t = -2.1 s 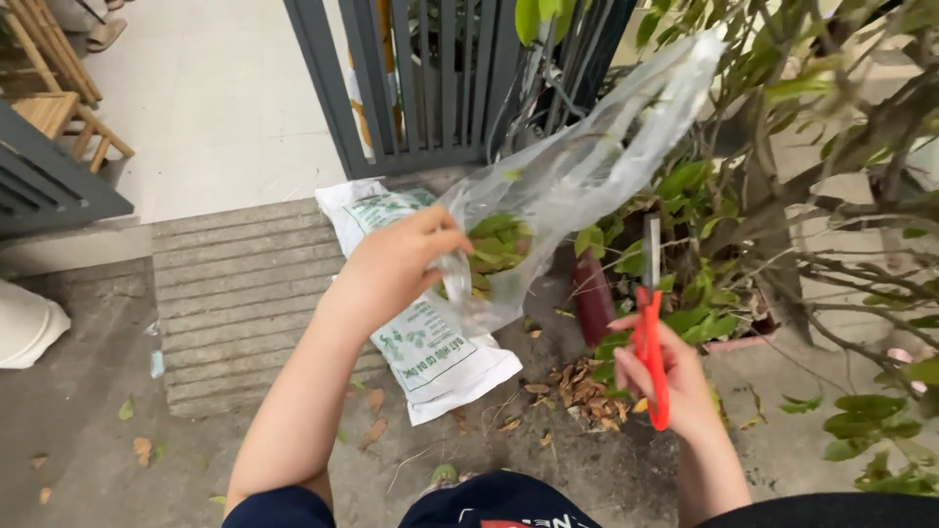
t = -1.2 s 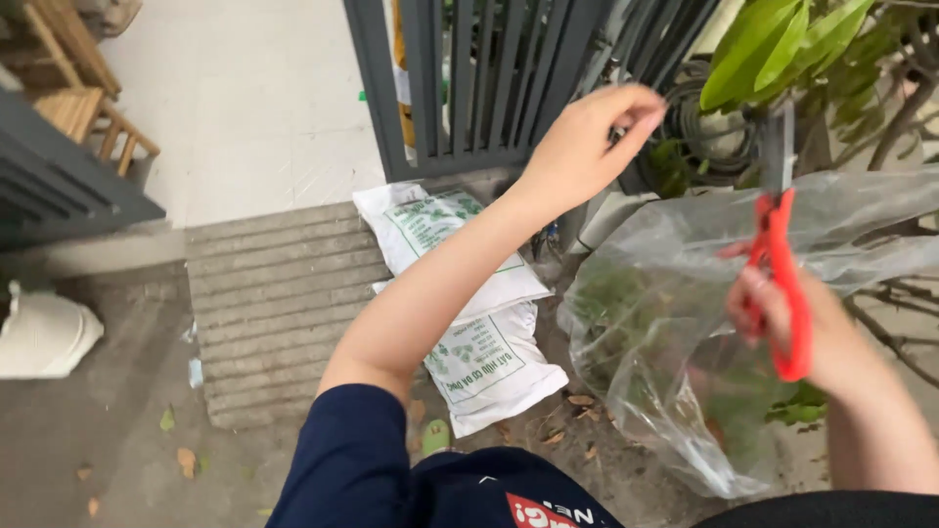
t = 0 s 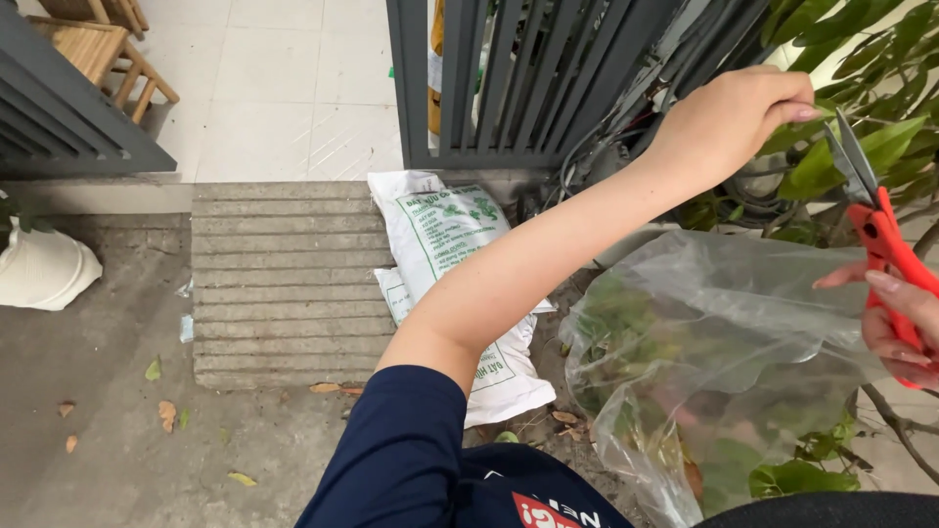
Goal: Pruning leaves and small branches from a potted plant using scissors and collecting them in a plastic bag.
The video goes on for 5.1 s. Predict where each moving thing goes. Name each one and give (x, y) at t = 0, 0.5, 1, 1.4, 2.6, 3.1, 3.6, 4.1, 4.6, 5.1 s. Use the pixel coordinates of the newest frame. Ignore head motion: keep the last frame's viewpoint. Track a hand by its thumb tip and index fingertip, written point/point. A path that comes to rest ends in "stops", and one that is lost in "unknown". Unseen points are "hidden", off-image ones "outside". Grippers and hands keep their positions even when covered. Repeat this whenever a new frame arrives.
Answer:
red-handled scissors: (880, 232) (866, 215) (869, 219) (884, 234) hidden hidden hidden (864, 382) (842, 412) (656, 336)
small bunch of green leaves: (792, 129) (779, 138) (781, 138) (761, 94) (839, 89) (841, 111) (783, 143) (806, 418) hidden hidden
left hand: (804, 103)/(793, 125) (804, 114)/(792, 136) (801, 122)/(788, 145) (789, 97)/(776, 82) (852, 93)/(887, 48) (849, 121)/(883, 73) (795, 159)/(797, 157) (813, 429)/(782, 446) (677, 357)/(692, 349) (456, 241)/(460, 252)
right hand: (864, 273)/(817, 288) (854, 255)/(809, 268) (856, 260)/(812, 272) (870, 288)/(832, 283) unknown

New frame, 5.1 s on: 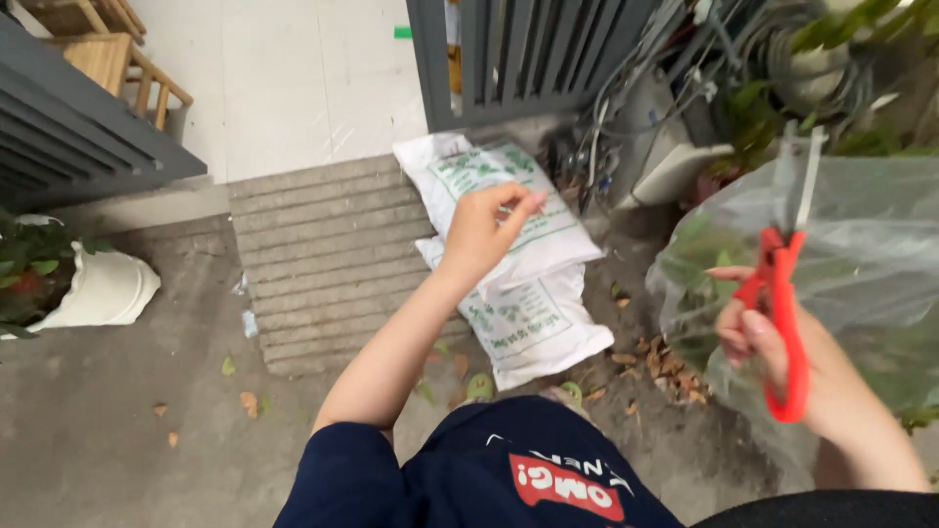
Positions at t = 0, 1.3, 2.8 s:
red-handled scissors: (778, 268) outside outside
left hand: (542, 199)/(543, 211) outside outside
right hand: (743, 314)/(719, 305) (858, 16)/outside outside

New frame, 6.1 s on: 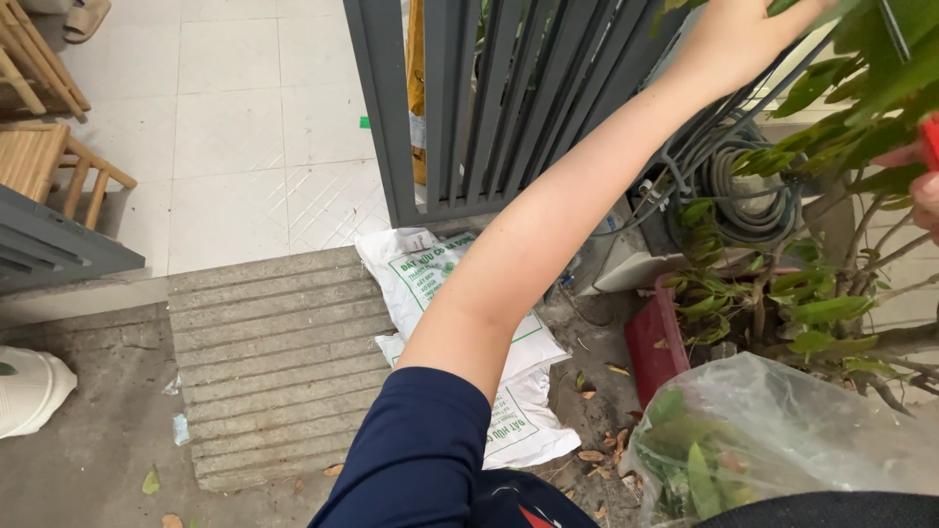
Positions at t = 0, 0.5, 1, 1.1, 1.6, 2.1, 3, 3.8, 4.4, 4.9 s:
red-handled scissors: hidden (926, 134) (906, 115) (893, 153) (827, 437) outside outside outside outside outside
clear plastic bag: (756, 437) (756, 437) (756, 437) (756, 437) (756, 437) (756, 437) outside (789, 480) stops
long green leaf: hidden hidden hidden (733, 47) (702, 437) outside hidden hidden hidden hidden

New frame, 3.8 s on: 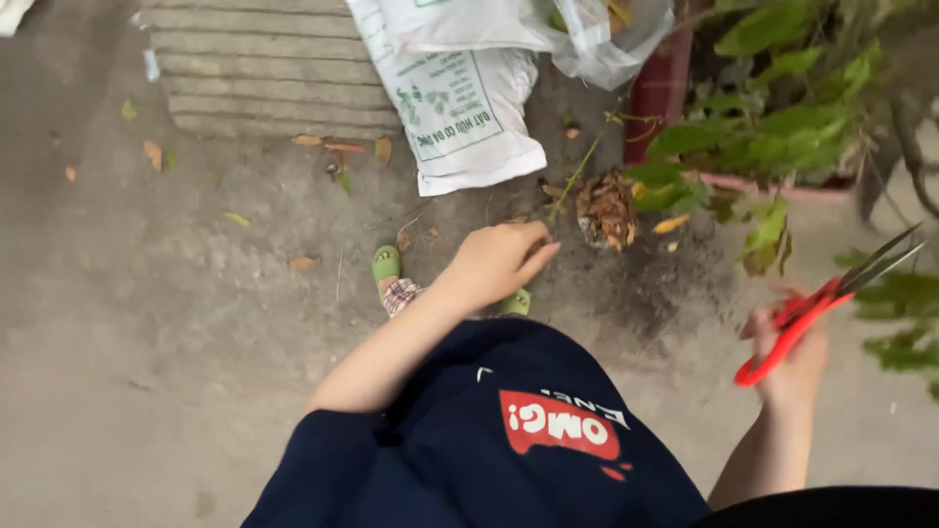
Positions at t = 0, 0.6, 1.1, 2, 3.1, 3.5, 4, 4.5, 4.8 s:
red-handled scissors: (814, 307) (815, 64) outside outside outside outside outside outside outside
left hand: (553, 247)/(538, 254) (428, 136)/(418, 106) outside outside outside outside outside unknown
right hand: (761, 311)/(758, 312) (722, 143)/(733, 33) outside outside outside outside outside unknown

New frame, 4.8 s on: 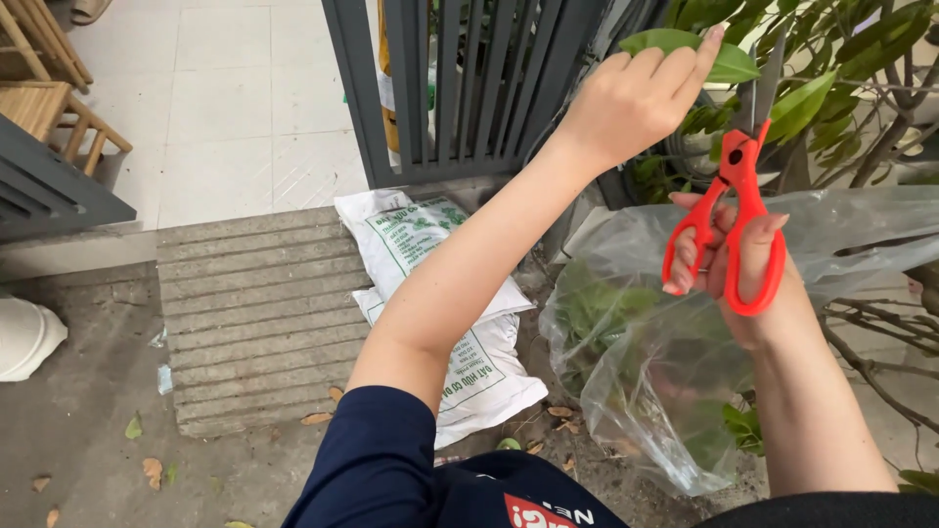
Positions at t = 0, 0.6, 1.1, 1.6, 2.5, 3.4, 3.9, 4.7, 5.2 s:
red-handled scissors: (737, 169) (738, 161) (731, 168) (853, 241) (848, 196) (823, 177) (838, 244) (766, 296) (753, 373)
clear plastic bag: (668, 330) (668, 330) (668, 330) (668, 330) (668, 330) (668, 330) (668, 330) (664, 270) (653, 279)
broad green leaf: (690, 54) (689, 58) (682, 63) (739, 97) (784, 83) (767, 87) (703, 118) (666, 303) hidden
narrow light-green leaf: (800, 107) (800, 107) (800, 107) (800, 107) (836, 53) (814, 47) (732, 77) (673, 290) hidden
left hand: (667, 51)/(723, 30) (667, 56)/(720, 34) (663, 61)/(709, 41) (785, 119)/(731, 103) (788, 76)/(774, 86) (769, 84)/(756, 94) (764, 146)/(730, 147) (670, 323)/(639, 293) (693, 301)/(706, 281)
right hand: (783, 217)/(674, 199) (792, 202)/(668, 192) (762, 211)/(670, 205) (907, 324)/(802, 217) (935, 227)/(765, 217) (840, 227)/(773, 218) (853, 299)/(781, 262) (737, 321)/(777, 305) (733, 385)/(760, 355)

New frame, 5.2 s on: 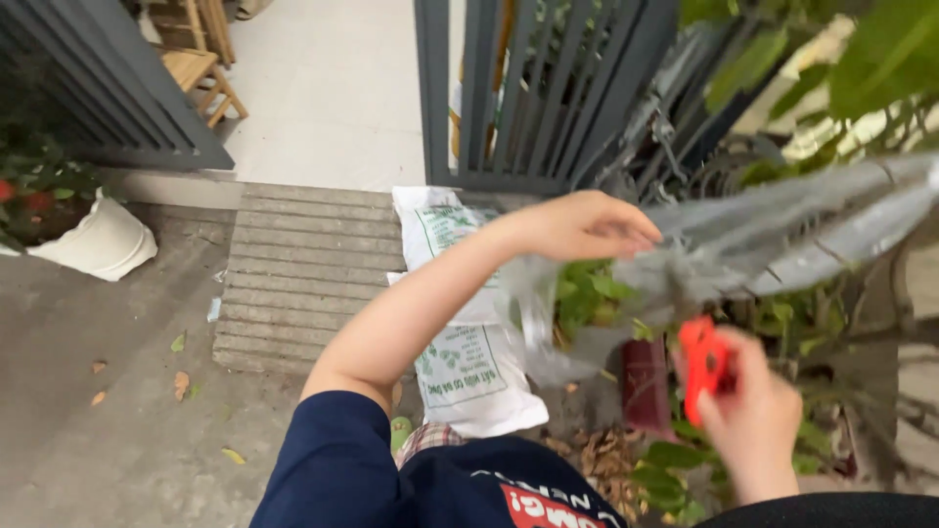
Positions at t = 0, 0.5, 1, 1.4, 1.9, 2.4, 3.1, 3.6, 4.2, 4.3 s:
red-handled scissors: (700, 352) (588, 169) outside outside outside outside outside outside outside outside
clear plastic bag: (646, 279) (666, 283) stops
left hand: (634, 247)/(656, 238) (529, 107)/(535, 113) outside outside outside outside outside outside outside outside
right hand: (678, 360)/(711, 336) (561, 197)/(571, 171) outside/(716, 8) outside outside outside outside outside outside outside

